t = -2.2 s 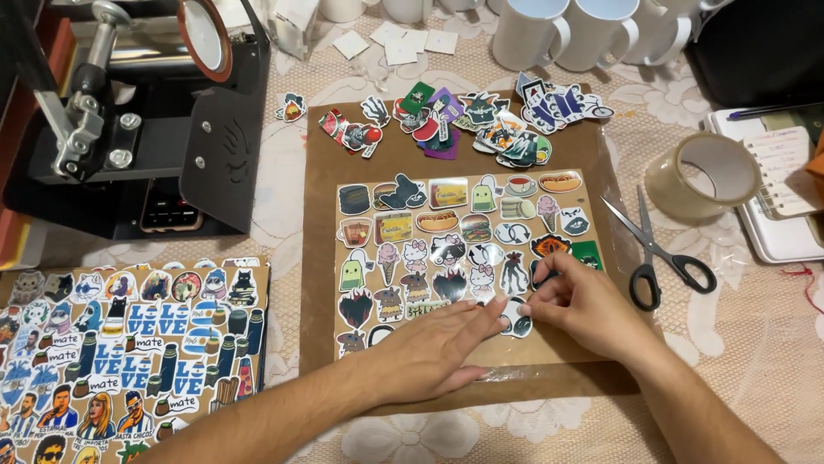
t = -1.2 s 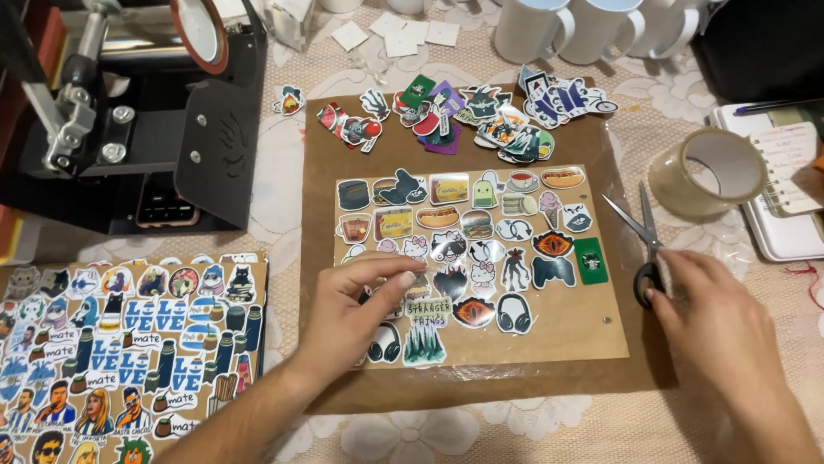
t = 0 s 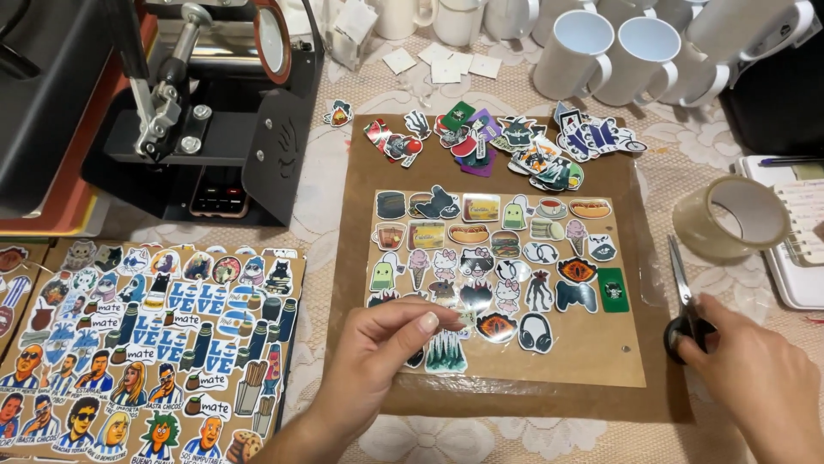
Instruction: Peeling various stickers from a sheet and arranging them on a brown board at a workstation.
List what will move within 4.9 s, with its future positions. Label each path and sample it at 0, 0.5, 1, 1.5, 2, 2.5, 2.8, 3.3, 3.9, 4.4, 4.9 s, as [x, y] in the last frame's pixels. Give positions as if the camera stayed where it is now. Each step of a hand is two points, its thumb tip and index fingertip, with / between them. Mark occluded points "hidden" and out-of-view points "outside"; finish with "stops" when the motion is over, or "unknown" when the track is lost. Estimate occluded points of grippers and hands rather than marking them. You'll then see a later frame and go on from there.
black-handled scissors: [685, 303] [696, 325] [554, 335] [565, 329] [524, 392] [530, 391] [513, 357] [533, 348] [672, 306] stops
small clear tape piece: [463, 318] [466, 320] [491, 345] [495, 348] [503, 347] [506, 348] [482, 328] [491, 338] hidden hidden hidden
left hand: [436, 319]/[459, 321] [439, 327]/[462, 321] [475, 367]/[484, 346] [484, 359]/[483, 348] [494, 353]/[494, 343] [493, 355]/[501, 340] [480, 347]/[483, 335] [467, 366]/[492, 346] [380, 260]/[373, 211] [389, 270]/[366, 211] [386, 266]/[358, 205]
right hand: [681, 343]/[696, 319] [643, 340]/[666, 304] [503, 365]/[526, 350] [511, 365]/[531, 346] [492, 455]/[516, 424] [501, 405]/[524, 413] [541, 360]/[529, 354] [546, 368]/[545, 342] [678, 314]/[696, 276] [538, 183]/[548, 164] [553, 172]/[551, 164]

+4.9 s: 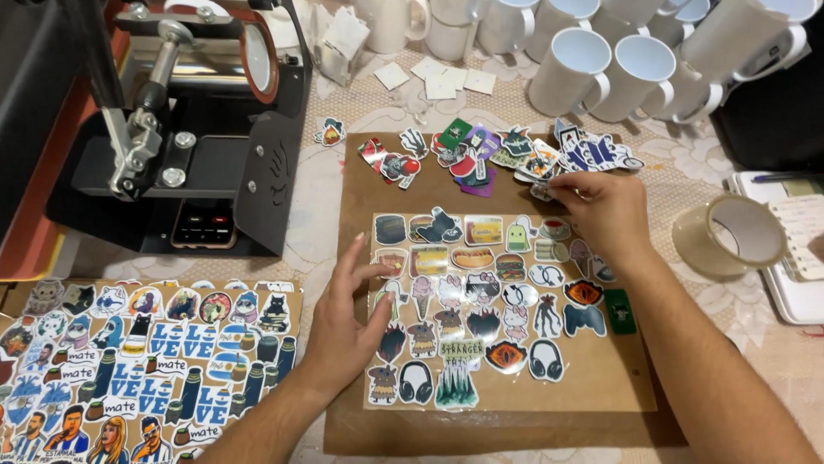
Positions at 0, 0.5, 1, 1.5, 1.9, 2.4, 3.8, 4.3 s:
green spiky castle sticker: [546, 192] [522, 318] [513, 360] [510, 353] [627, 305] [606, 373] [501, 394] [498, 385]
left hand: [392, 299]/[360, 237] [469, 413]/[482, 405] [492, 433]/[532, 463] [500, 433]/[492, 404] [469, 421]/[472, 349] [510, 439]/[531, 369] outside/[487, 413] outside/[485, 402]
right hand: [555, 191]/[553, 183] [553, 317]/[552, 283] [538, 352]/[541, 327] [534, 347]/[548, 335] [655, 336]/[679, 302] [623, 403]/[628, 395] [521, 431]/[513, 416] [530, 432]/[510, 408]

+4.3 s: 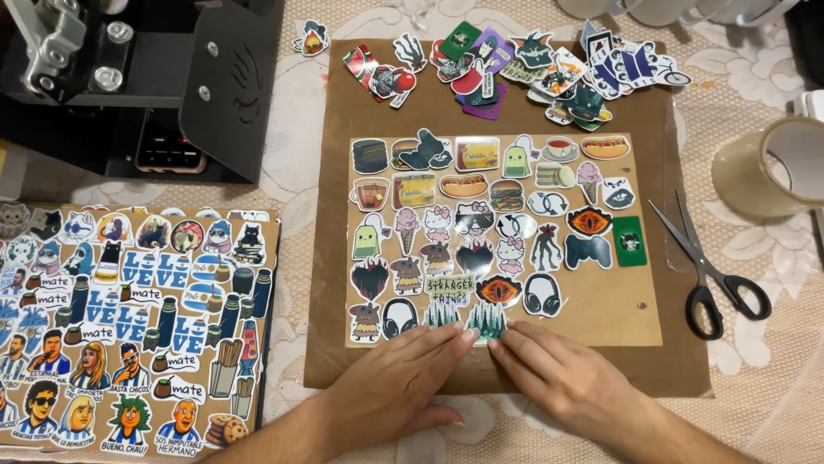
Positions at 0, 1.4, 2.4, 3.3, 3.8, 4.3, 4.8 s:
Stranger Things text sticker: [525, 70] [525, 70] hidden [504, 285] [502, 309] [575, 308] [645, 269]
left hand: [466, 417]/[469, 337] [439, 431]/[475, 331] [498, 83]/[492, 92] [487, 307]/[471, 348] [492, 324]/[511, 314] [527, 299]/[551, 253] [578, 294]/[574, 276]
right hand: [515, 369]/[497, 344] [500, 349]/[488, 340] [499, 325]/[495, 309] [471, 381]/[521, 301] [476, 389]/[507, 309] [625, 356]/[579, 313] [660, 260]/[645, 244]

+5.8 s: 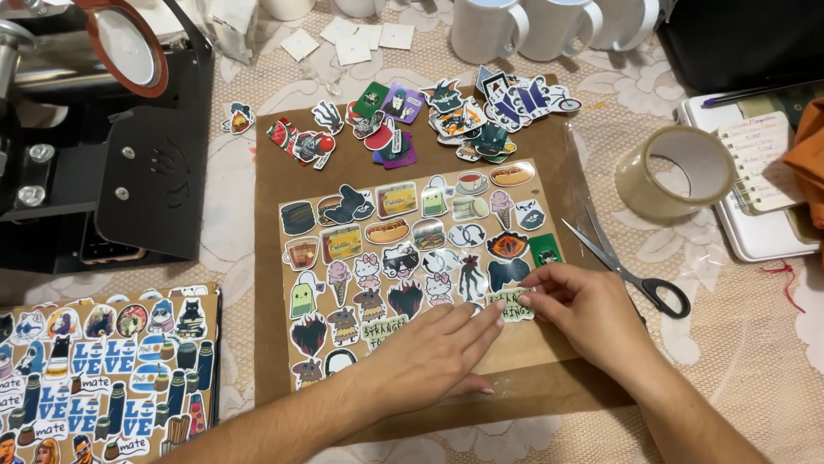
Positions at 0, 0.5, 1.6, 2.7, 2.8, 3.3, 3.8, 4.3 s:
clear tape strip: hidden hidden hidden [418, 262] [411, 264] [416, 283] [406, 332] [396, 339]
left hand: [491, 387]/[495, 323] [499, 393]/[500, 317] [125, 98]/[75, 127] [359, 333]/[402, 279] [355, 336]/[394, 281] [376, 336]/[413, 291] [358, 392]/[369, 376] [345, 416]/[378, 362]
right hand: [520, 299]/[524, 293] [516, 303]/[528, 263] [555, 253]/[567, 240] [449, 256]/[437, 234] [441, 268]/[426, 247] [431, 294]/[429, 284] [439, 309]/[431, 317] [421, 325]/[411, 327]

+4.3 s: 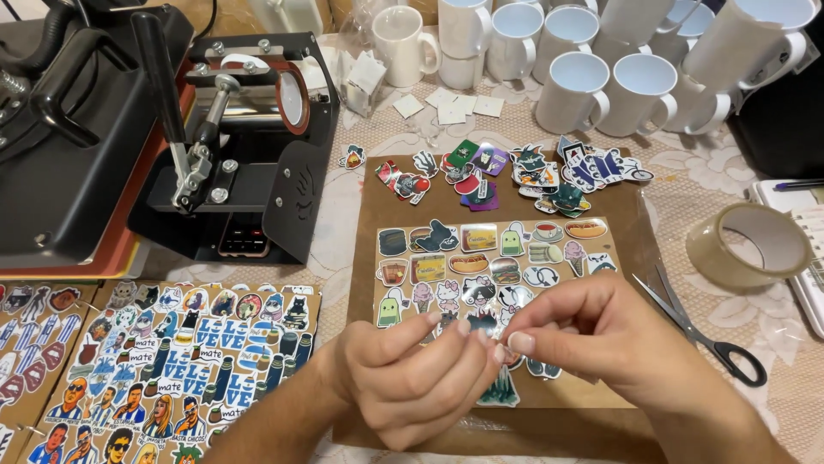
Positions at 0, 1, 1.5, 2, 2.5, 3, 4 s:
dark teal creature sticker: [528, 160] [528, 160] [528, 160] [528, 160] [528, 160] [535, 160] [610, 379]
clear tape strip: [502, 343] [492, 324] [495, 321] [513, 296] hidden hidden hidden
left hand: [482, 381]/[501, 350] [490, 327]/[480, 254] [483, 334]/[487, 257] [451, 291]/[465, 261] [407, 236]/[417, 225] [525, 192]/[531, 166] [589, 396]/[585, 392]
right hand: [514, 341]/[502, 343] [505, 324]/[501, 318] [531, 319]/[516, 327] [532, 316]/[525, 291] [656, 262]/[657, 204] [580, 319]/[579, 297] [687, 249]/[694, 241]

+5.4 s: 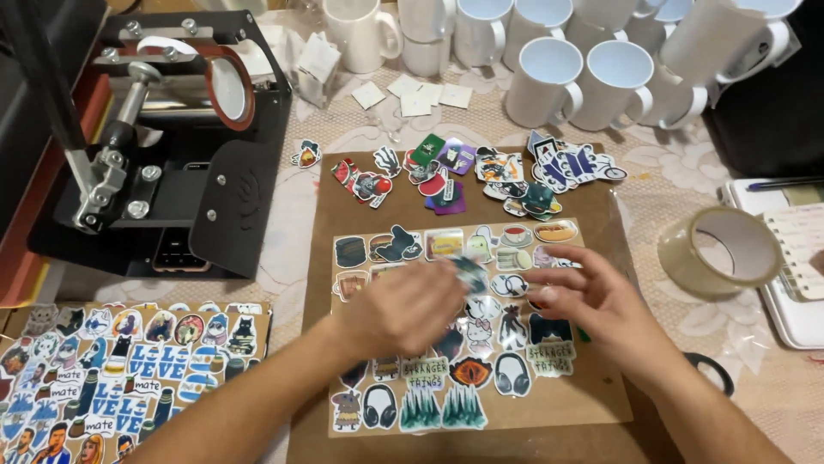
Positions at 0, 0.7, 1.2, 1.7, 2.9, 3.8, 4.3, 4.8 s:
round white-backed sticker: hidden hidden hidden [478, 277] [460, 332] [457, 335] [568, 366] outside
left hand: [464, 300]/[468, 290] [494, 192]/[507, 176] [469, 179]/[480, 152] [462, 270]/[477, 252] [445, 350]/[436, 344] [447, 334]/[447, 321] [486, 380]/[515, 389] [500, 462]/[507, 450]
right hand: [543, 292]/[544, 249] [535, 195]/[544, 145] [525, 188]/[530, 147] [502, 288]/[527, 219] [439, 386]/[468, 349] [450, 379]/[463, 346] [609, 379]/[615, 382] outside

